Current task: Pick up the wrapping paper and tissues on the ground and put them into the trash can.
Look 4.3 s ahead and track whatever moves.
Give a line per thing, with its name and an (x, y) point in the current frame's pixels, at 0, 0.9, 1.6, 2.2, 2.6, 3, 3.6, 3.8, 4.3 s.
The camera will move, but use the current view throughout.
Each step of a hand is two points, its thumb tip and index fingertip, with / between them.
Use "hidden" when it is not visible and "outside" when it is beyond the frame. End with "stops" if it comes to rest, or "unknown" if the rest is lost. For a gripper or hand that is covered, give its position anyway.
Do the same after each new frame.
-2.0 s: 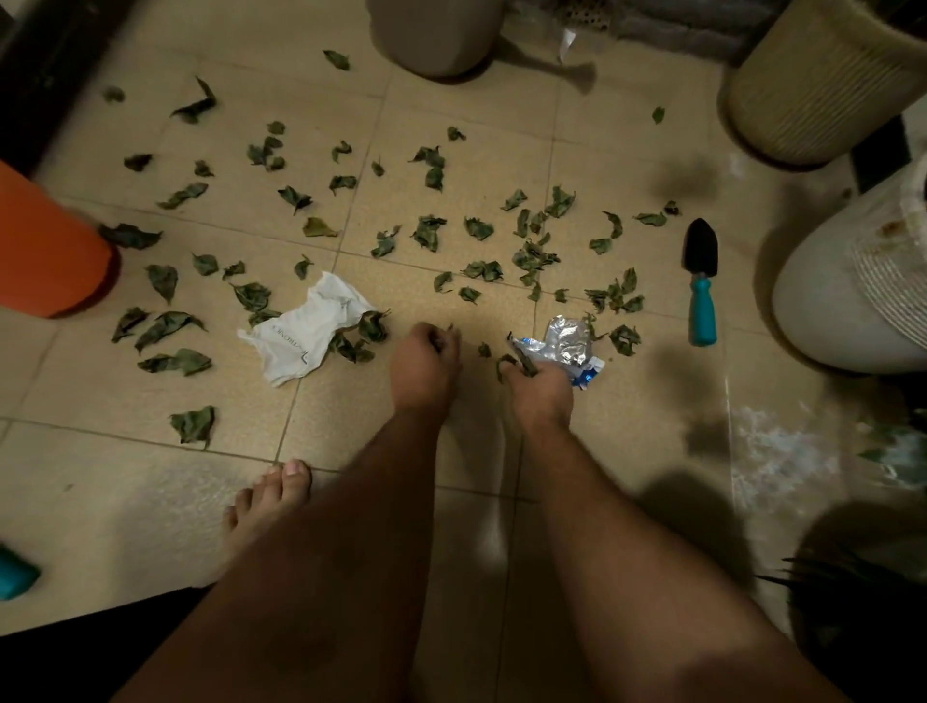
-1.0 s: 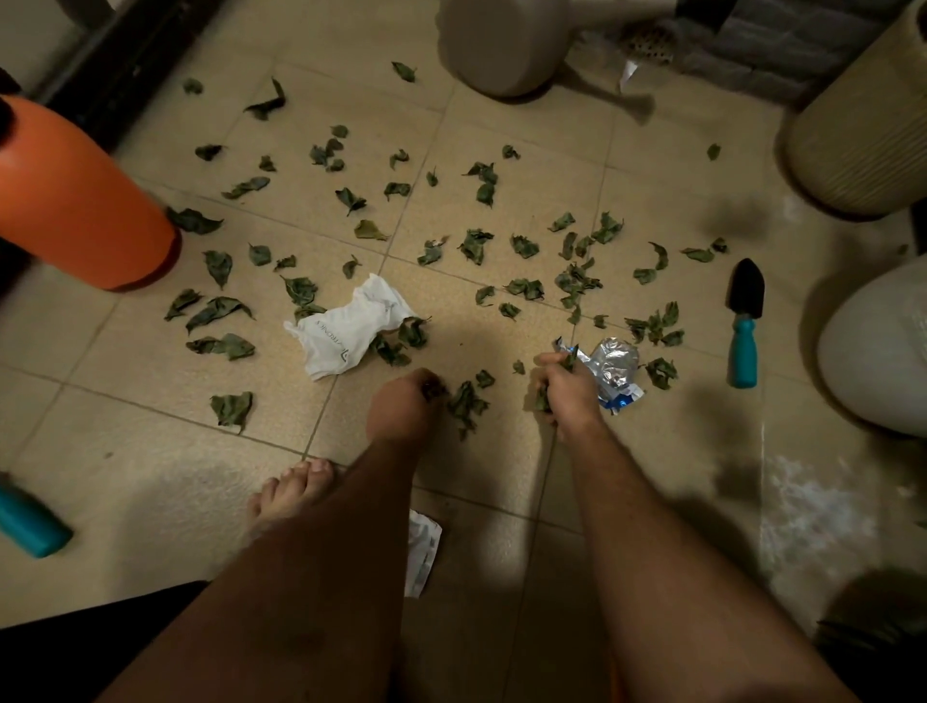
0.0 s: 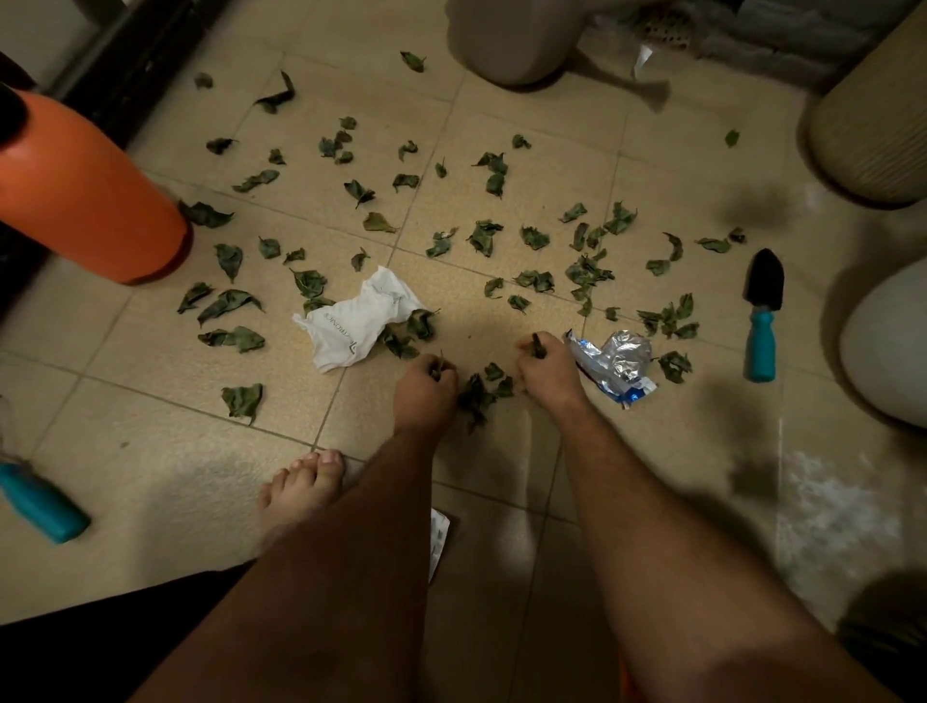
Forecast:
handful of dry green leaves: (437, 370) (486, 374) (493, 338) (421, 372) (468, 408) (473, 403) (399, 359) (423, 364) (498, 320)
handful of dry green leaves: (537, 348) (572, 367) (565, 383) (501, 391) (545, 390) (546, 375) (488, 376) (520, 378) (566, 338)
left hand: (448, 369)/(451, 365) (508, 380)/(494, 366) (500, 335)/(495, 335) (421, 379)/(429, 365) (492, 422)/(466, 421) (481, 403)/(412, 331) (413, 359)/(419, 376) (431, 355)/(431, 351) (501, 302)/(504, 305)
right hand: (520, 352)/(515, 350) (567, 344)/(561, 345) (555, 357)/(554, 358) (488, 402)/(495, 393) (531, 373)/(529, 374) (523, 368)/(524, 373) (465, 384)/(477, 383) (509, 359)/(506, 364) (564, 313)/(562, 308)

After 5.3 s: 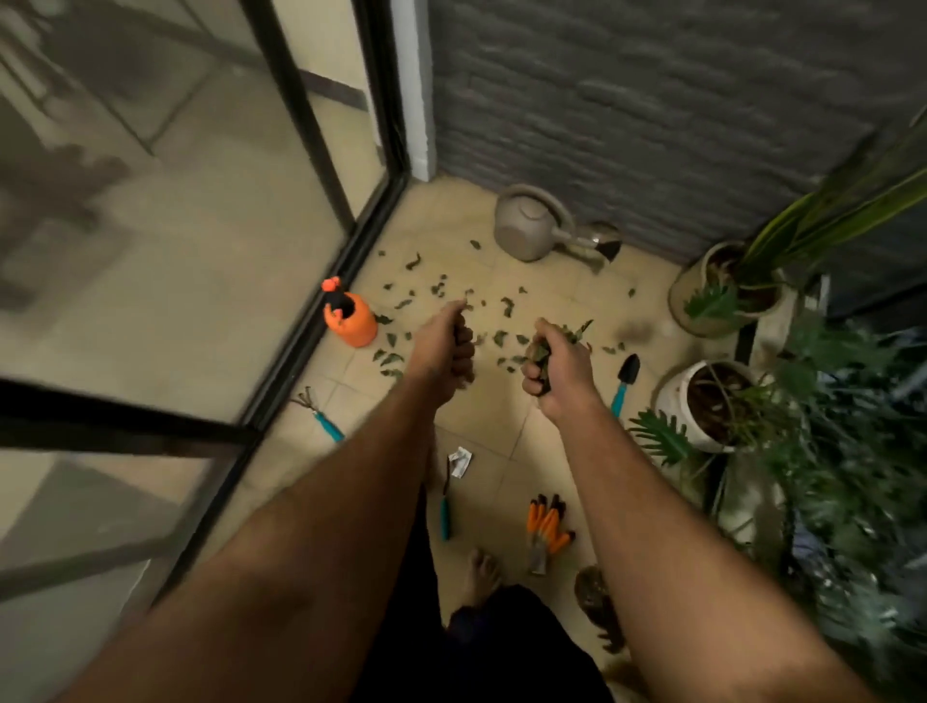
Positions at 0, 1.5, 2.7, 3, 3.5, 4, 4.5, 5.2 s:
handful of dry green leaves: (459, 333) outside outside hidden hidden hidden hidden hidden
handful of dry green leaves: (540, 362) outside outside hidden hidden hidden hidden hidden
left hand: (462, 303)/(449, 328) outside outside outside outside outside outside outside
right hand: (533, 322)/(535, 343) outside outside outside outside outside outside outside

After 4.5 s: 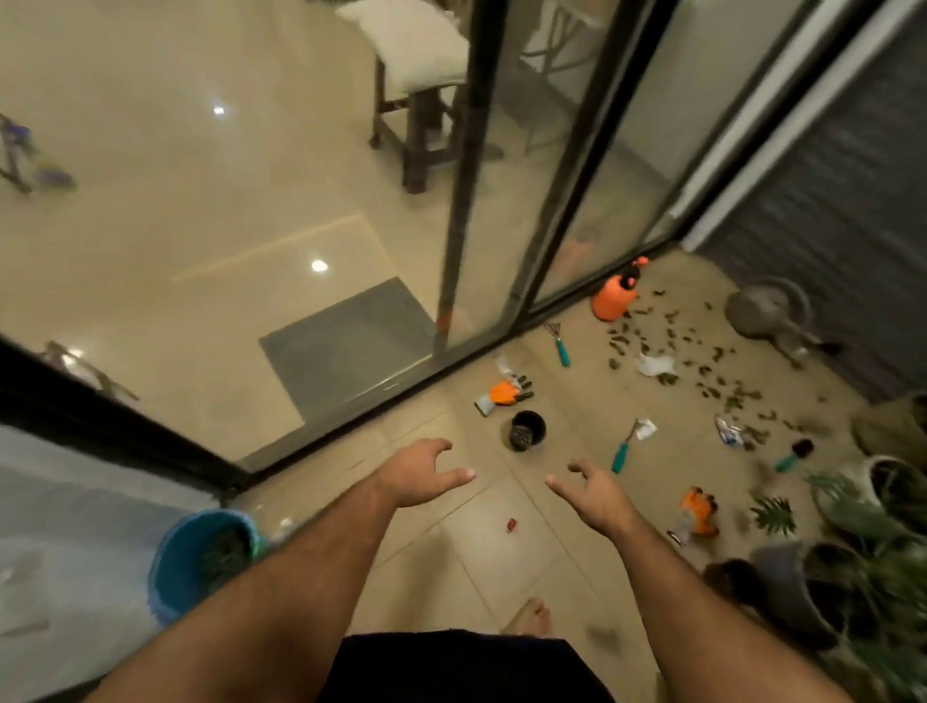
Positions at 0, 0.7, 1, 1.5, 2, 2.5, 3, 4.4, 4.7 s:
crumpled white paper wrapper: (656, 365) (656, 365) (656, 365) (656, 365) (656, 365) (656, 365) (657, 363) (681, 403) (681, 403)
handful of dry green leaves: hidden hidden hidden hidden hidden hidden hidden (655, 371) (666, 386)
left hand: (473, 472)/(446, 444) (747, 435)/(707, 408) (766, 373)/(734, 357) (786, 309)/(752, 301) (786, 282)/(755, 280) (707, 308)/(687, 306) (652, 354)/(639, 355) (657, 370)/(656, 370) (667, 386)/(667, 382)
right hand: (545, 479)/(568, 469) (785, 471)/(785, 475) (796, 421)/(795, 426) (812, 354)/(815, 360) (801, 310)/(801, 316) (712, 335)/(712, 340) (673, 358)/(675, 361) (670, 379)/(673, 379) (692, 374)/(688, 371)

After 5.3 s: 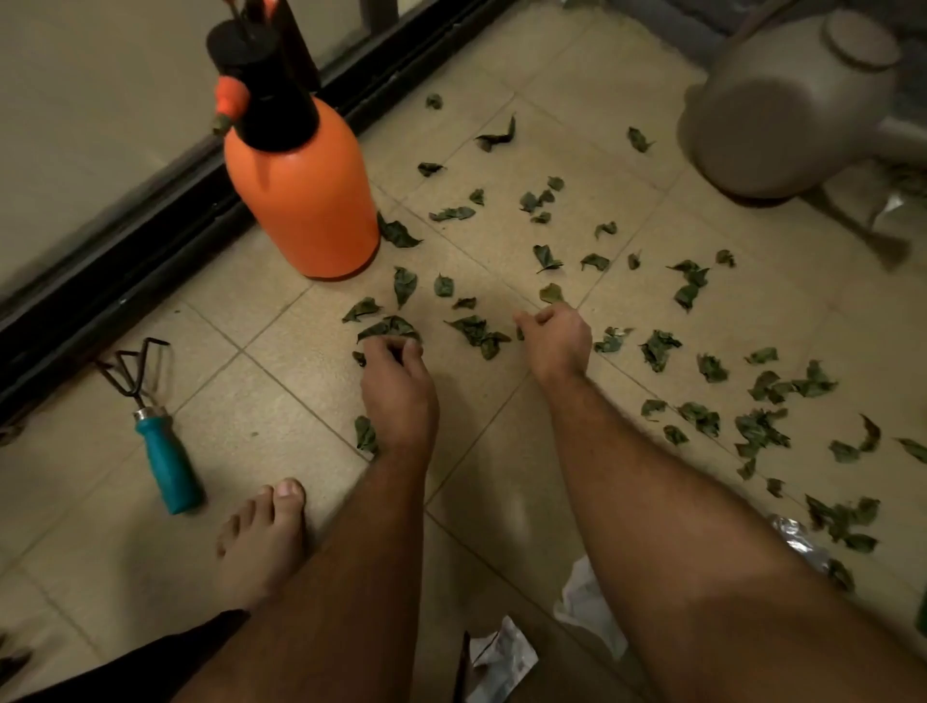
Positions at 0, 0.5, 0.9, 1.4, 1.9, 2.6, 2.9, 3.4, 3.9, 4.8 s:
handful of dry green leaves: (397, 349) (352, 360) (348, 344) (311, 383) (368, 387) (387, 373) (399, 385) (372, 386) (382, 324) (392, 317)
handful of dry green leaves: (523, 332) (515, 357) (487, 412) (382, 427) (496, 391) (492, 355) (512, 373) (495, 352) (468, 362) (473, 325)
left hand: (407, 340)/(405, 342) (365, 345)/(354, 367) (354, 340)/(356, 356) (290, 388)/(319, 397) (360, 375)/(362, 385) (396, 368)/(381, 367) (389, 370)/(393, 368) (363, 370)/(371, 361) (402, 327)/(381, 309) (399, 323)/(381, 310)
right hand: (522, 312)/(529, 323) (513, 338)/(513, 346) (473, 367)/(476, 377) (371, 442)/(380, 428) (484, 372)/(478, 371) (480, 345)/(497, 342) (506, 348)/(503, 354) (491, 315)/(488, 325) (460, 335)/(462, 342) (457, 308)/(462, 317)

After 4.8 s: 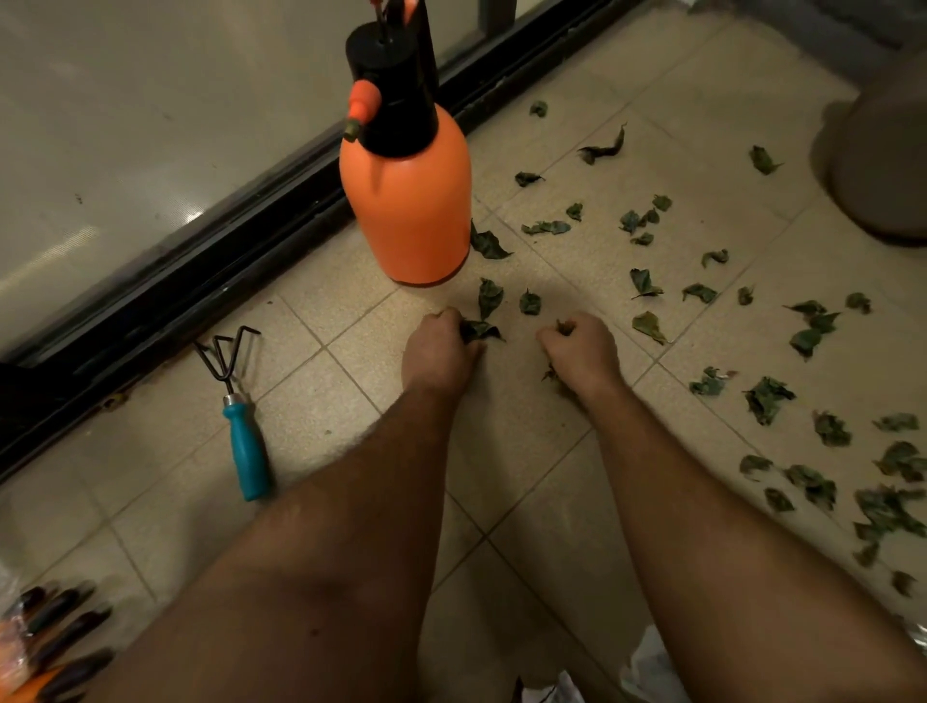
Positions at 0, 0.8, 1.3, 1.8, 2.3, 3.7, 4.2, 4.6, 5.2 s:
handful of dry green leaves: (474, 330) (434, 312) (419, 317) (464, 305) (483, 244) (542, 305) (645, 275) (663, 310) (655, 320)
handful of dry green leaves: (559, 348) (537, 343) (525, 337) (514, 309) (630, 362) (684, 351) (773, 390) (745, 389) (708, 379)
left hand: (481, 337)/(463, 322) (447, 314)/(422, 294) (434, 318)/(425, 322) (466, 283)/(479, 284) (514, 270)/(493, 229) (550, 300)/(566, 310) (646, 270)/(646, 229) (652, 308)/(651, 290) (669, 313)/(659, 315)
right hand: (543, 328)/(547, 338) (524, 325)/(526, 329) (527, 309)/(523, 307) (504, 309)/(511, 306) (632, 341)/(632, 333) (667, 334)/(679, 336) (775, 366)/(760, 374) (721, 368)/(736, 387) (706, 374)/(715, 369)

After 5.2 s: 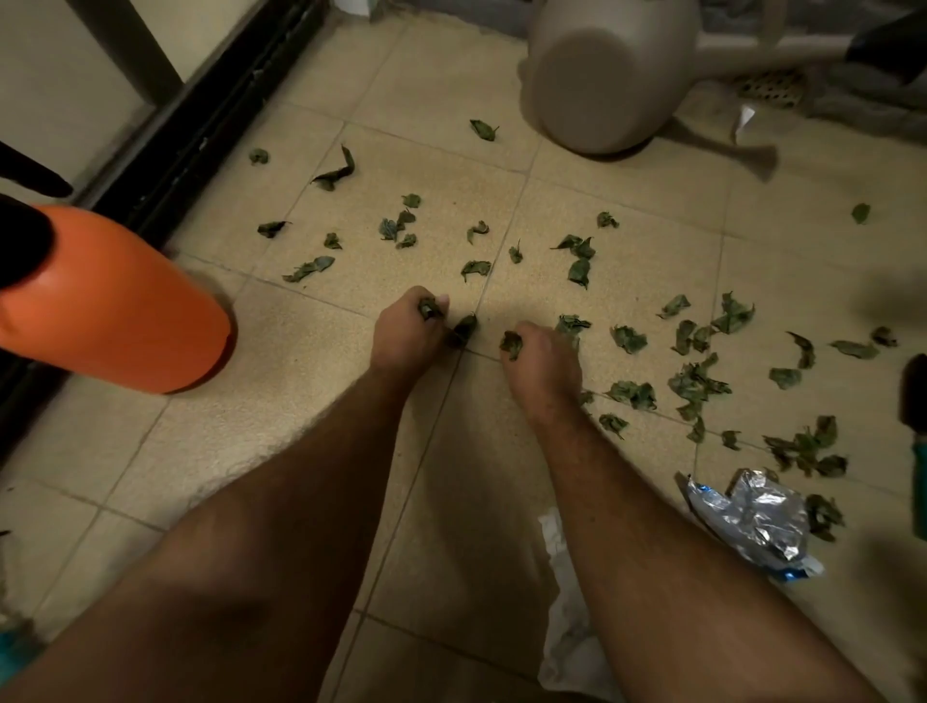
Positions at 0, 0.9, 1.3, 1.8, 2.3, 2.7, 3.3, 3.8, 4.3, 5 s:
handful of dry green leaves: (439, 315) (473, 320) hidden hidden hidden hidden hidden hidden hidden hidden
handful of dry green leaves: (513, 345) (565, 356) hidden hidden hidden hidden hidden hidden hidden hidden
left hand: (446, 303)/(441, 308) (477, 306)/(484, 292) unknown
right hand: (507, 342)/(515, 332) (563, 329)/(564, 337) unknown

